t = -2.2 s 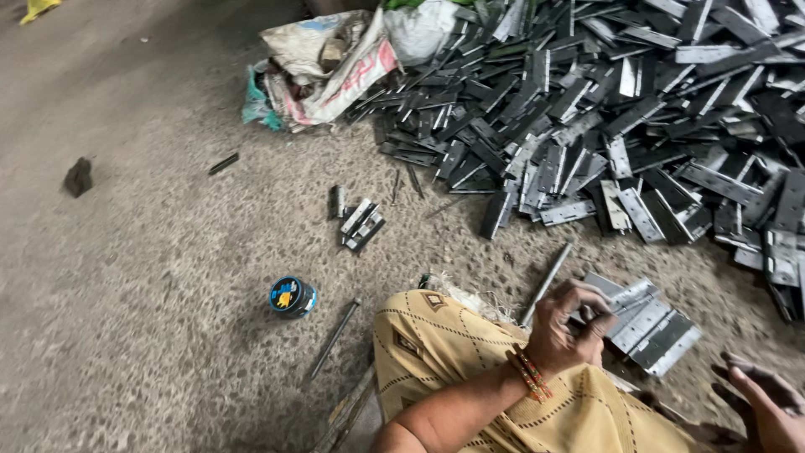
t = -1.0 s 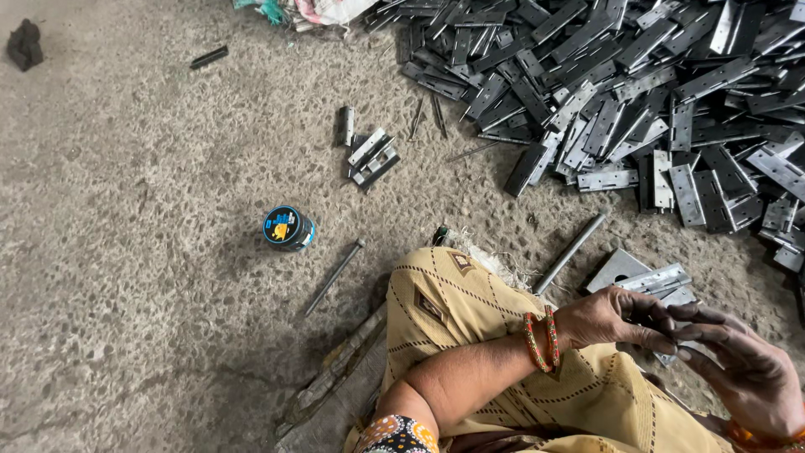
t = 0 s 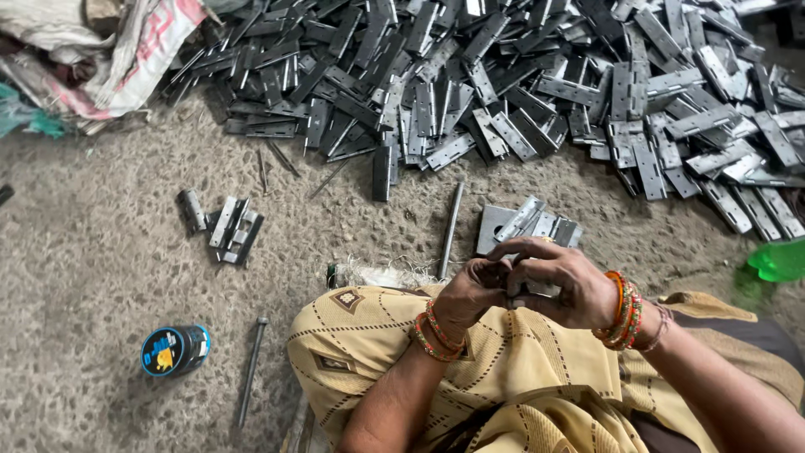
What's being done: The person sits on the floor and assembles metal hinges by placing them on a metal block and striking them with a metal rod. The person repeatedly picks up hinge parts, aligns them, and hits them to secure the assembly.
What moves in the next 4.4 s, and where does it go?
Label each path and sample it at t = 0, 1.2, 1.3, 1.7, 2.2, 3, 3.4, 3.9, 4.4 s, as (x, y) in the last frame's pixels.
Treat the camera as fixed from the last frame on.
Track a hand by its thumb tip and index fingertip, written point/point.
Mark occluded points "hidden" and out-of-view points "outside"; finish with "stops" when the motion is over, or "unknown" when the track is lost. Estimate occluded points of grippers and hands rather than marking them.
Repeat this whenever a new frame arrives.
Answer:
small stack of steel hinges: (541, 226) (541, 226) (541, 226) (541, 226) (541, 226) (541, 226) (541, 226) (541, 226) (553, 240)
left hand: (504, 295)/(514, 278) (530, 308)/(519, 291) (529, 310)/(518, 293) (526, 317)/(515, 296) (525, 315)/(512, 297) (521, 292)/(511, 278) (533, 255)/(528, 253) (520, 237)/(509, 221) (522, 243)/(507, 224)
right hand: (517, 301)/(514, 288) (535, 325)/(538, 302) (534, 324)/(537, 306) (535, 324)/(543, 308) (531, 325)/(537, 308) (546, 294)/(554, 275) (610, 244)/(615, 240) (584, 254)/(589, 251) (586, 253)/(591, 250)

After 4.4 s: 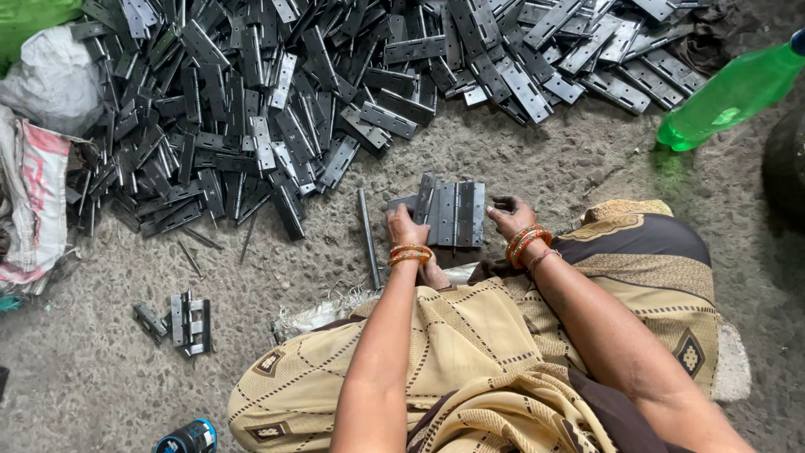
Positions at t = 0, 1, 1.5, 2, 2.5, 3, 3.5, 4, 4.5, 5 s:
small stack of steel hinges: (453, 211) (468, 226) (463, 224) (459, 223) (458, 228) (463, 235) (439, 218) (460, 217) (474, 218) (474, 209)
left hand: (429, 224)/(410, 211) (416, 231)/(407, 231) (471, 247)/(460, 229) (459, 254)/(458, 245) (445, 248)/(442, 245) (449, 246)/(451, 244) (405, 227)/(404, 228) (455, 231)/(436, 221) (463, 241)/(445, 218) (469, 233)/(452, 216)
right hand: (490, 208)/(497, 200) (483, 230)/(492, 211) (479, 221)/(476, 213) (476, 230)/(470, 211) (478, 235)/(471, 225) (478, 237)/(471, 224) (493, 212)/(494, 199) (481, 214)/(486, 205) (471, 215)/(489, 215) (466, 217)/(477, 205)

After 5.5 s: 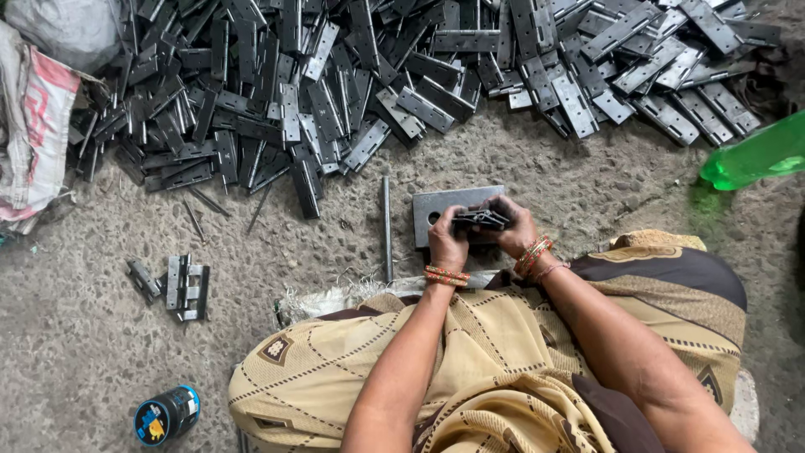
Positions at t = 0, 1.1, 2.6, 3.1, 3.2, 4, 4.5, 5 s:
metal striking rod: (387, 229) (392, 219) (451, 183) (475, 232) (458, 227) (411, 243) (417, 244) (377, 243)
small stack of steel hinges: (481, 220) (491, 210) (482, 209) (474, 219) (478, 218) (634, 193) hidden hidden
left hand: (470, 217)/(465, 205) (396, 252)/(385, 245) (408, 219)/(415, 216) (441, 246)/(433, 245) (423, 242)/(417, 243) (399, 239)/(388, 232) (406, 234)/(398, 228) (393, 249)/(386, 243)
right hand: (474, 225)/(482, 204) (475, 220)/(479, 205) (473, 219)/(477, 206) (467, 222)/(472, 210) (469, 226)/(473, 213) (651, 188)/(627, 185) outside (572, 190)/(570, 178)

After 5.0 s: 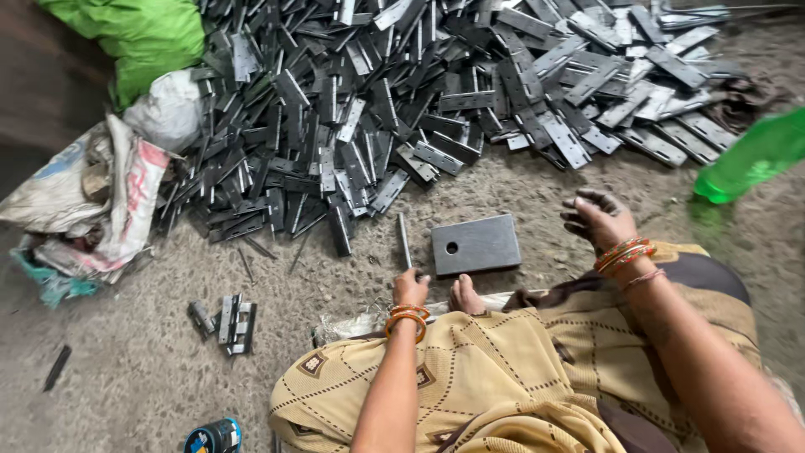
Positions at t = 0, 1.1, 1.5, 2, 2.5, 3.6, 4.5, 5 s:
metal striking rod: (405, 249) (416, 234) (420, 229) stops
steel butt hinge: (416, 164) (403, 165) (427, 190) (388, 113) (483, 211) (494, 224) stops
steel butt hinge: hidden hidden hidden hidden hidden hidden (512, 127) (423, 125)
left hand: (427, 278)/(420, 274) (414, 175)/(406, 179) (421, 206)/(422, 205) (401, 155)/(380, 150) (477, 238)/(467, 234) (480, 226)/(471, 214) (500, 156)/(489, 148) (420, 161)/(412, 156)
right hand: (581, 202)/(578, 193) (521, 196)/(520, 191) (505, 203)/(509, 200) (500, 202)/(502, 201) (497, 213)/(506, 212) (506, 219)/(514, 202) (531, 199)/(547, 182) (517, 207)/(515, 196)

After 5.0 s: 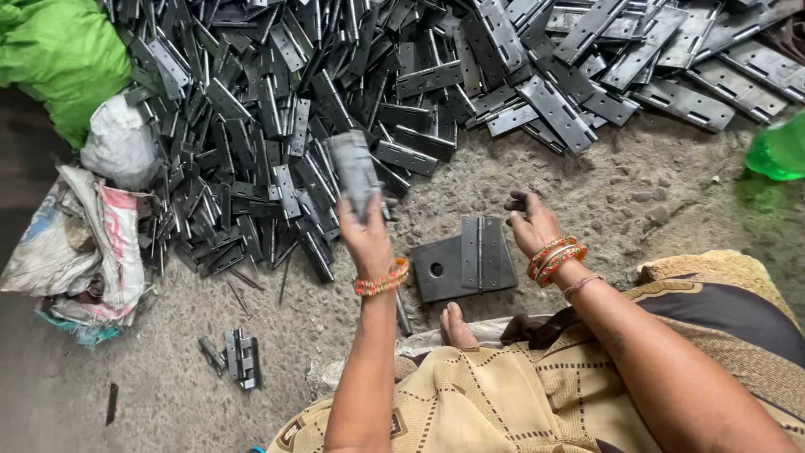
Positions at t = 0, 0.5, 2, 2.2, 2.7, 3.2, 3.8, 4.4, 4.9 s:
steel butt hinge: (482, 252) (482, 252) (491, 248) (500, 244) hidden hidden (510, 242) stops
steel butt hinge: (356, 174) (440, 248) (454, 245) (477, 240) (501, 237) stops
steel butt hinge: (556, 113) (556, 113) (556, 113) (556, 113) (556, 113) (547, 108) (479, 156) (432, 238) (485, 231)
left hand: (375, 200)/(366, 192) (444, 275)/(433, 267) (436, 257)/(434, 249) (484, 271)/(466, 251) (544, 169)/(545, 163) (550, 135)/(541, 134) (475, 174)/(474, 170) (433, 260)/(424, 255) (490, 253)/(480, 242)
right hand: (516, 212)/(514, 194) (497, 228)/(500, 208) (500, 213)/(507, 203) (497, 207)/(506, 193) (555, 156)/(561, 142) (585, 152)/(595, 132) (548, 165)/(551, 149) (507, 195)/(508, 180) (474, 228)/(493, 207)

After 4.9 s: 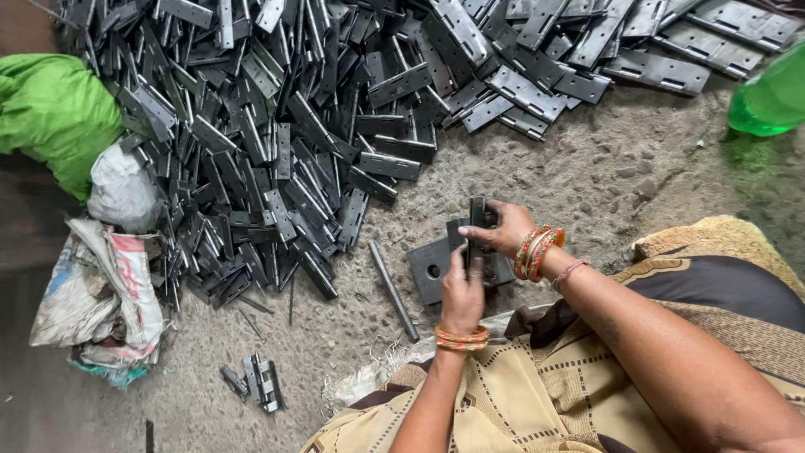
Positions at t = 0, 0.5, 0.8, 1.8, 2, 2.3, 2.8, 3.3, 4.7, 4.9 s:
steel butt hinge: (487, 112) (487, 112) (487, 112) (487, 112) (487, 112) (502, 104) (467, 137) (408, 218) (478, 275) (481, 292)
shiny steel butt hinge: (526, 93) (526, 93) (526, 93) (526, 93) (526, 93) (526, 93) (496, 108) (487, 118) stops
left hand: (479, 258)/(470, 247) (445, 254)/(455, 250) (445, 256)/(453, 254) (494, 155)/(483, 127) (484, 126)/(487, 99) (484, 118)/(489, 94) (448, 169)/(446, 154) (400, 223)/(406, 225) (474, 296)/(478, 288) (478, 306)/(481, 294)
right hand: (462, 234)/(481, 208) (472, 239)/(473, 224) (471, 234)/(480, 204) (501, 195)/(509, 168) (503, 193)/(509, 165) (505, 194)/(510, 165) (503, 196)/(507, 170) (507, 198)/(509, 174) (489, 253)/(491, 239) (494, 268)/(495, 250)

